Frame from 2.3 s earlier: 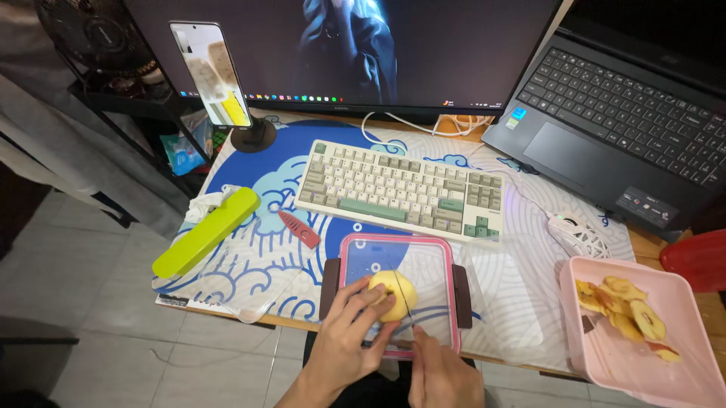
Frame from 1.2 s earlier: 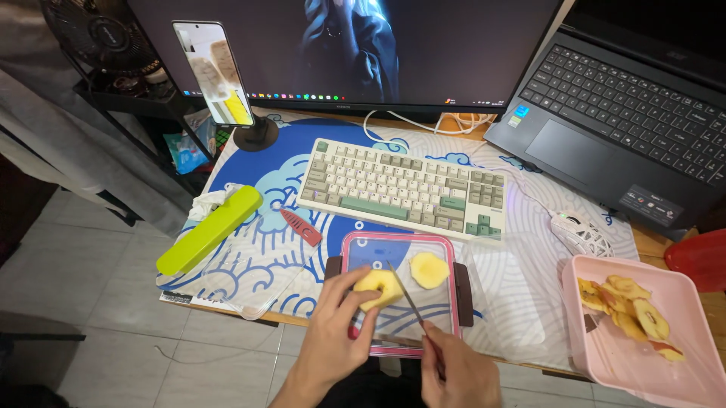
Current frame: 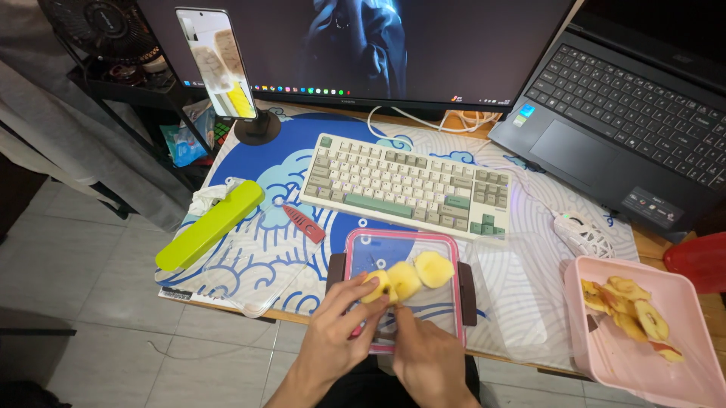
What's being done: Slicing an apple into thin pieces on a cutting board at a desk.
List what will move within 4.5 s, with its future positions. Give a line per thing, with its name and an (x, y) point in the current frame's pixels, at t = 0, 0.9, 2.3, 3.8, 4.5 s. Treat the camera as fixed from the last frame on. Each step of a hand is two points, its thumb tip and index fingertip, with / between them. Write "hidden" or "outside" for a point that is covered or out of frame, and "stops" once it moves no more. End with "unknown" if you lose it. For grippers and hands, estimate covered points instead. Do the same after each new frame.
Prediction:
red-handled paring knife: (396, 304) (398, 301) (377, 287) (384, 300) (366, 274)
left hand: (380, 314)/(385, 298) (372, 304)/(368, 284) (368, 298)/(365, 292) (365, 306)/(363, 290) (366, 304)/(362, 293)
right hand: (403, 330)/(400, 308) (408, 331)/(411, 314) (383, 319)/(384, 306) (398, 333)/(397, 317) (377, 320)/(381, 304)

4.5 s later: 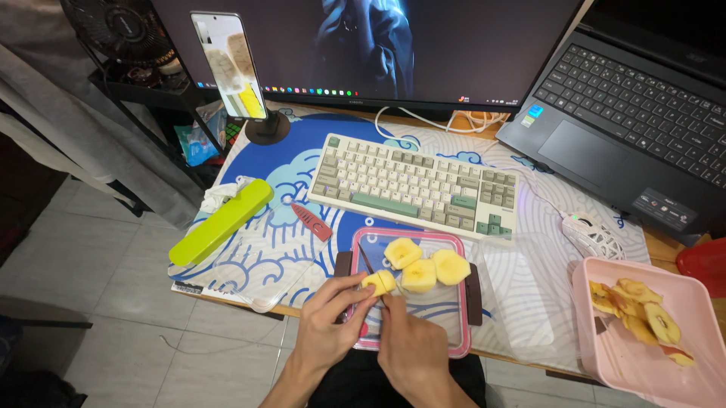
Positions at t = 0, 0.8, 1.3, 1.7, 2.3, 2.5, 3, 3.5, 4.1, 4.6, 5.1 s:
red-handled paring knife: (373, 274) (405, 303) (439, 301) (495, 307) (692, 369) (694, 350) (718, 349) (467, 300) (447, 327) (444, 336) (429, 334)
peeled apple / core block: (375, 283) (353, 285) (351, 284) (449, 313) (644, 362) (661, 354) (648, 337) stops
left hand: (373, 304)/(369, 292) (339, 291)/(335, 267) (333, 290)/(333, 261) (434, 321)/(445, 290) (628, 371)/(659, 330) (613, 388)/(637, 358) (524, 367)/(538, 334) (403, 316)/(390, 274) (396, 313)/(395, 280) (383, 317)/(385, 276) (384, 318)/(371, 264)
right hand: (384, 319)/(388, 304) (416, 335)/(423, 307) (456, 325)/(459, 311) (454, 344)/(474, 308) (663, 397)/(688, 379) (680, 381)/(708, 368) (697, 373)/(722, 367) (489, 331)/(492, 312) (469, 346)/(474, 317) (470, 352)/(469, 331) (451, 356)/(449, 339)

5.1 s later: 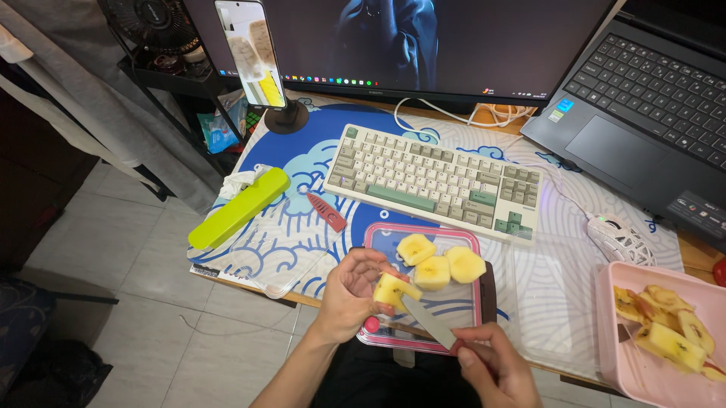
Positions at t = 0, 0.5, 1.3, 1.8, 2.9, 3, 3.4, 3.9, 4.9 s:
red-handled paring knife: (440, 331) (445, 329) (456, 334) (445, 333) (450, 332) (448, 333) (448, 330) (442, 335) (565, 350)
small rectangular apple piece: (396, 291) (396, 290) (400, 300) (395, 304) (397, 299) (397, 300) (394, 302) (396, 303) (488, 286)
left hand: (394, 313)/(384, 258) (394, 311)/(382, 256) (395, 311)/(393, 261) (389, 314)/(393, 259) (392, 308)/(388, 259) (389, 308)/(388, 262) (386, 308)/(382, 261) (394, 319)/(383, 269) (481, 298)/(484, 253)
right hand: (461, 354)/(460, 337) (472, 351)/(468, 335) (483, 351)/(482, 337) (473, 357)/(467, 338) (471, 355)/(476, 331) (472, 356)/(473, 334) (473, 355)/(464, 342) (466, 357)/(457, 346) (584, 396)/(573, 377)

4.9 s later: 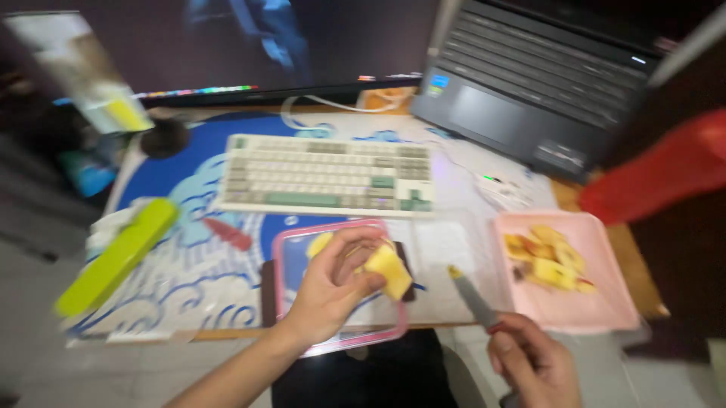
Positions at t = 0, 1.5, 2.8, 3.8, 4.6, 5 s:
red-handled paring knife: (479, 306) (453, 281) (343, 211) (390, 294) stops
angular peeled apple piece: (320, 245) hidden (336, 266) (324, 257) (324, 262) (322, 263)
small rectangular apple piece: (388, 270) (347, 239) (321, 293) stops
left hand: (382, 283)/(379, 239) (350, 248)/(349, 219) (333, 265)/(326, 250) (325, 267)/(319, 228) (319, 272)/(319, 235) (319, 272)/(320, 236)
right hand: (499, 342)/(489, 327) (442, 300)/(449, 286) (340, 245)/(352, 233) (411, 311)/(401, 316) (412, 310)/(405, 306) (411, 307)/(402, 311)

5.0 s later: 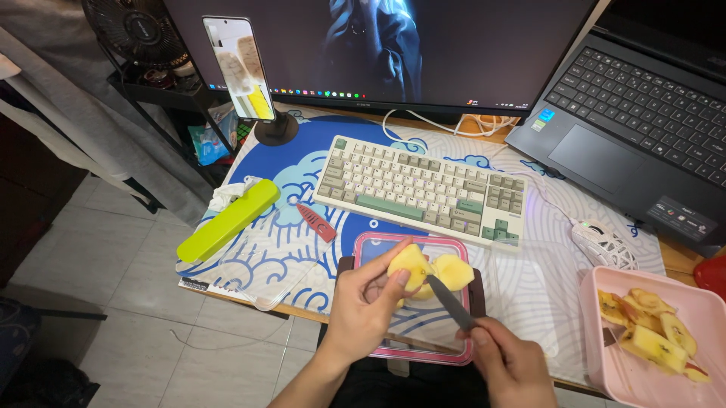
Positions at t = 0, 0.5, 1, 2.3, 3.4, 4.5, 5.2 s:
red-handled paring knife: (456, 311) (451, 311) (453, 308) outside outside (514, 270) (441, 225)
thick peeled apple piece: (422, 291) (422, 291) (422, 291) (422, 291) (422, 291) (422, 291) (426, 272)
angular peeled apple piece: (410, 266) (409, 267) (419, 264) outside outside (403, 253) (384, 255)
left hand: (406, 275)/(410, 240) (405, 273)/(414, 243) (418, 273)/(419, 235) (695, 314)/(711, 294) (725, 356)/outside (400, 252)/(401, 238) (390, 243)/(394, 222)
right hand: (478, 332)/(465, 333) (473, 328)/(455, 346) (473, 327)/(455, 344) outside outside (519, 323)/(501, 300) (422, 294)/(422, 240)

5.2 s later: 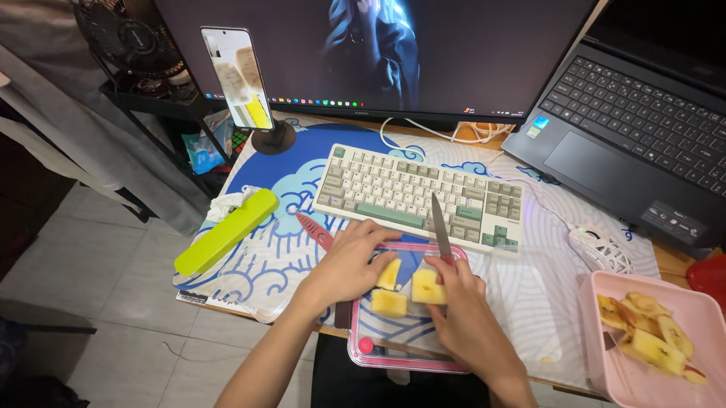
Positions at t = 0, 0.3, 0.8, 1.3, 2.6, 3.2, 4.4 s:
red-handled paring knife: (444, 240) (465, 249) (517, 257) (464, 312) (448, 315) (454, 309) (465, 314)
thick peeled apple piece: (429, 287) (438, 293) (456, 298) (414, 262) (412, 272) stops
left hand: (393, 259)/(396, 237) (426, 284)/(436, 266) (459, 331)/(467, 275) (398, 270)/(420, 228) (379, 270)/(426, 252) (385, 273)/(428, 255) (380, 264)/(422, 247)
right hand: (426, 310)/(425, 256) (433, 315)/(440, 265) (460, 320)/(488, 262) (495, 343)/(504, 318) (475, 340)/(475, 328) (483, 326)/(478, 316) (489, 337)/(493, 324)

